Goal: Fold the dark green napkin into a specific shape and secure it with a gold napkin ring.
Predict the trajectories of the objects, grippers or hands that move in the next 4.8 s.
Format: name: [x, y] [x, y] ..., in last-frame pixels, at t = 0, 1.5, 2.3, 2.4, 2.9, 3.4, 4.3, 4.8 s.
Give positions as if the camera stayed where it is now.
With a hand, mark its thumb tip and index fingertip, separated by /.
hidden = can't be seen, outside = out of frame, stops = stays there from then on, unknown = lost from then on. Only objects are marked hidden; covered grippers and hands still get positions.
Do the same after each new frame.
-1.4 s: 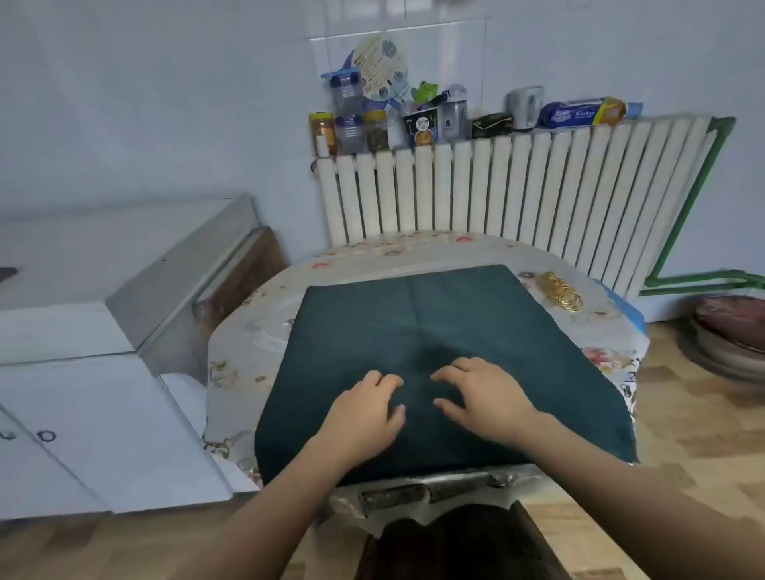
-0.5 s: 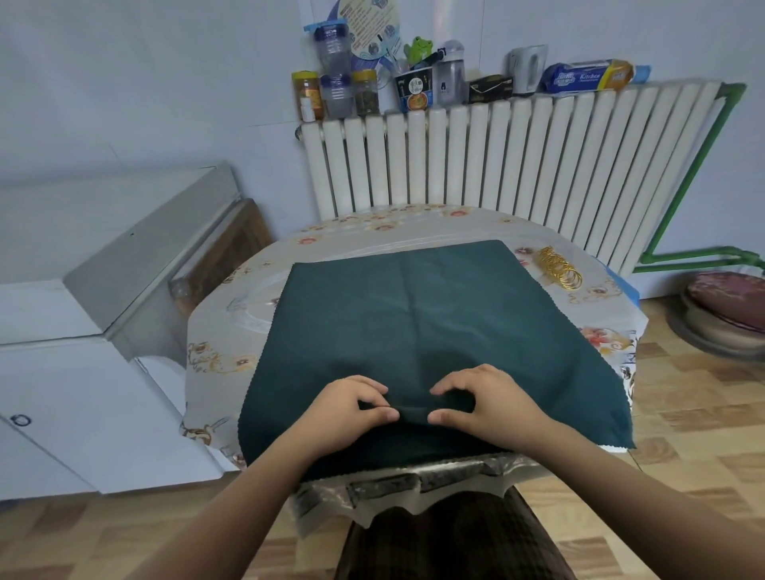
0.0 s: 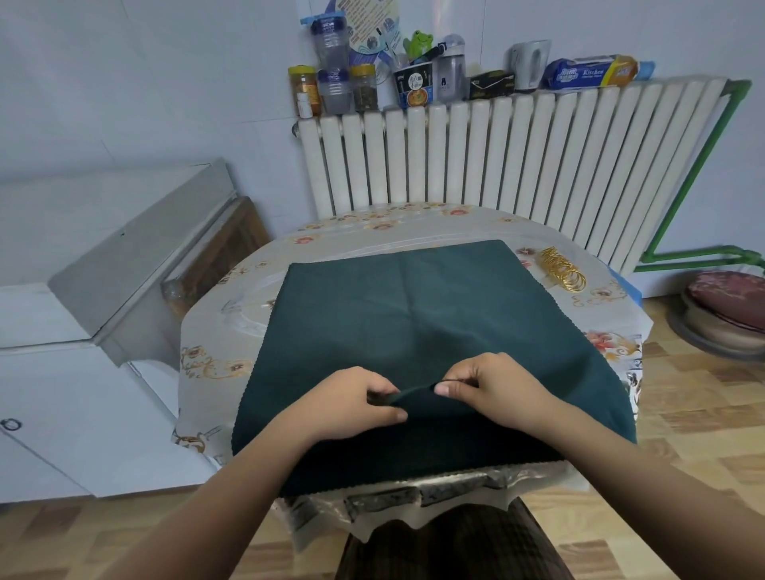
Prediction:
dark green cloth napkin: [416, 331] [390, 333] [387, 328] [387, 328] [388, 324] [398, 317] [423, 314] [401, 314]
left hand: [406, 411]/[402, 411] [340, 282]/[341, 283] [328, 279]/[334, 281] [327, 279]/[333, 281] [330, 279]/[332, 278] [408, 301]/[404, 278] [418, 337]/[413, 308] [370, 345]/[373, 318]
right hand: [433, 386]/[448, 398] [421, 275]/[424, 277] [417, 279]/[421, 277] [418, 277]/[421, 277] [420, 270]/[422, 274] [451, 257]/[446, 256] [487, 308]/[494, 286] [417, 334]/[416, 308]

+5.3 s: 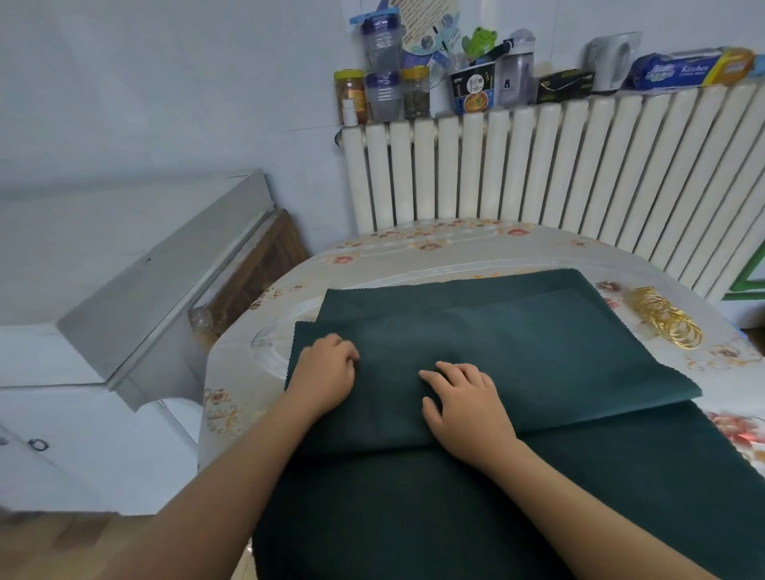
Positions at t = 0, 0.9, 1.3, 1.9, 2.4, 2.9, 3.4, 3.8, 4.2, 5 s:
dark green cloth napkin: [464, 368] [479, 360] [477, 363] [474, 365] [473, 369] [472, 371] [472, 368] [474, 365] [468, 369] [474, 366]
left hand: [349, 354]/[358, 350] [410, 367]/[393, 372] [393, 364]/[405, 356] [400, 406]/[400, 369] [411, 436]/[406, 392] [409, 442]/[407, 389] [437, 371]/[436, 343] [441, 339]/[432, 315] [443, 336]/[434, 309] [462, 336]/[451, 303]
right hand: [425, 390]/[419, 365] [447, 367]/[438, 344] [454, 389]/[441, 368] [441, 406]/[433, 392] [456, 418]/[455, 422] [462, 407]/[455, 407] [457, 415]/[452, 411] [475, 371]/[466, 369] [513, 307]/[515, 296] [485, 369]/[471, 355]

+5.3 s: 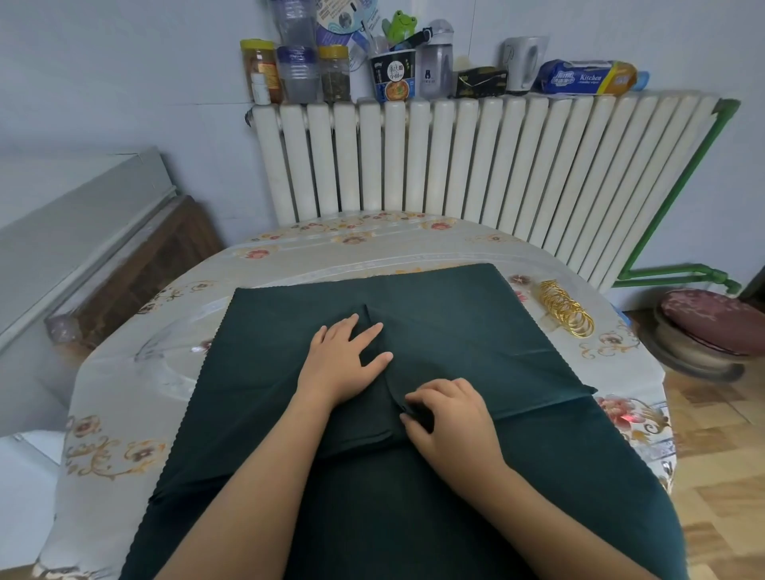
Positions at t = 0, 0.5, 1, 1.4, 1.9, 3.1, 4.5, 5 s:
dark green cloth napkin: [390, 377] [392, 380] [381, 377] [379, 376] [391, 368] [389, 371] [394, 373] [405, 382]
left hand: [387, 350]/[380, 319] [392, 356]/[383, 321] [371, 419]/[364, 418] [335, 424]/[333, 426] [371, 384]/[371, 382] [343, 319]/[342, 308] [368, 418]/[382, 383] [419, 439]/[408, 425]
right hand: [402, 417]/[405, 402] [397, 427]/[392, 411] [380, 440]/[384, 443] [376, 433]/[389, 438] [379, 431]/[400, 435] [387, 430]/[380, 420] [402, 415]/[391, 400] [449, 425]/[433, 410]

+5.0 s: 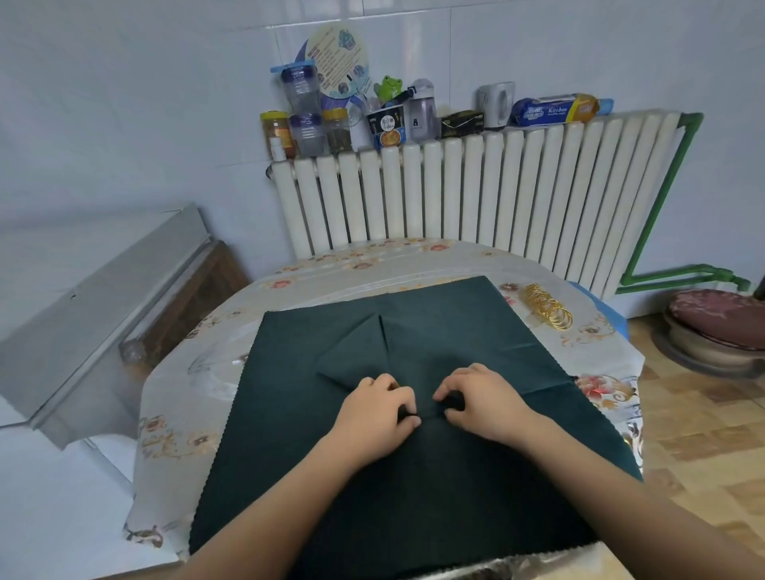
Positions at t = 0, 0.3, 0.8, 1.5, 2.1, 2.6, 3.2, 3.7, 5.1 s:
dark green cloth napkin: [406, 371] [408, 370] [398, 381] [385, 376] [385, 381] [384, 378] [376, 427] [362, 430] [366, 434]
left hand: [420, 415]/[412, 407] [426, 403]/[418, 404] [402, 434]/[390, 442] [398, 421]/[384, 406] [384, 403]/[402, 395] [372, 407]/[400, 404] [406, 429]/[407, 422] [402, 425]/[414, 395] [368, 457]/[360, 453]
right hand: [444, 403]/[431, 393] [440, 392]/[439, 392] [461, 366]/[462, 355] [394, 355]/[404, 307] [401, 341]/[406, 330] [367, 441]/[363, 424] [469, 417]/[458, 425] [428, 442]/[414, 433] [406, 475]/[408, 457]

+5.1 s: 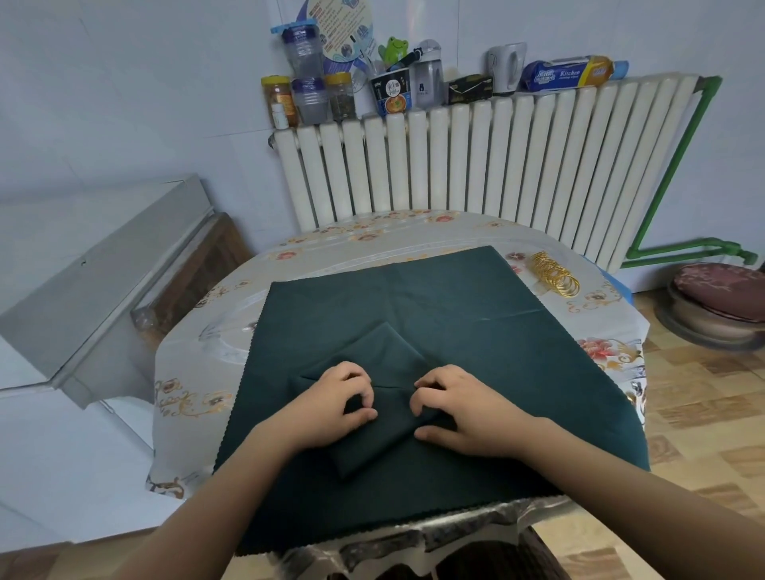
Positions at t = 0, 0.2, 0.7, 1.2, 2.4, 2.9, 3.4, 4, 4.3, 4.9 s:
dark green cloth napkin: [377, 392] [377, 386] [375, 376] [375, 375] [385, 381] [390, 377] [381, 382] [388, 390] [397, 388] [398, 385]
left hand: [378, 414]/[371, 410] [375, 431]/[375, 412] [356, 378]/[361, 391] [337, 386]/[333, 387] [411, 369]/[427, 345] [418, 364]/[421, 354] [396, 379]/[418, 355] [393, 386]/[393, 385] [394, 395]/[391, 386] [394, 394]/[376, 376]
right hand: [416, 429]/[417, 413] [410, 410]/[421, 411] [409, 388]/[410, 386] [407, 384]/[411, 388] [425, 377]/[426, 374] [428, 374]/[429, 375] [439, 415]/[441, 404] [418, 386]/[429, 389] stops

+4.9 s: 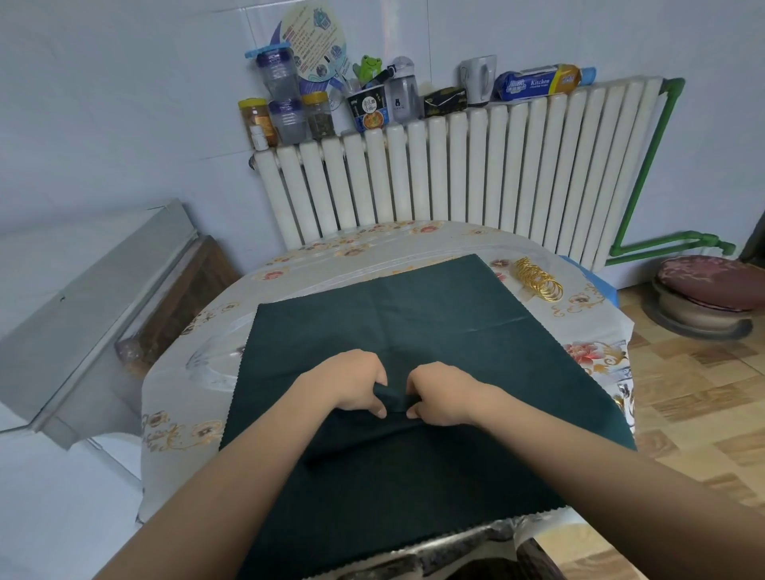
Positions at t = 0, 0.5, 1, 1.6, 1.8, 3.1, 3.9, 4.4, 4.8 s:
dark green cloth napkin: [388, 403] [382, 387] [354, 420] [347, 415] [348, 410] [363, 404] [388, 348] [415, 288] [418, 278]
left hand: [385, 412]/[365, 395] [382, 378]/[377, 371] [334, 439]/[303, 421] [333, 414]/[287, 424] [329, 406]/[291, 408] [336, 426]/[340, 412] [399, 343]/[392, 339] [433, 280]/[430, 276] [435, 272]/[434, 270]
right hand: [408, 408]/[419, 402] [403, 392]/[409, 385] [403, 424]/[406, 415] [394, 403]/[397, 394] [395, 399]/[400, 399] [391, 415]/[398, 412] [419, 350]/[418, 335] [530, 304]/[546, 284] [539, 288]/[564, 271]

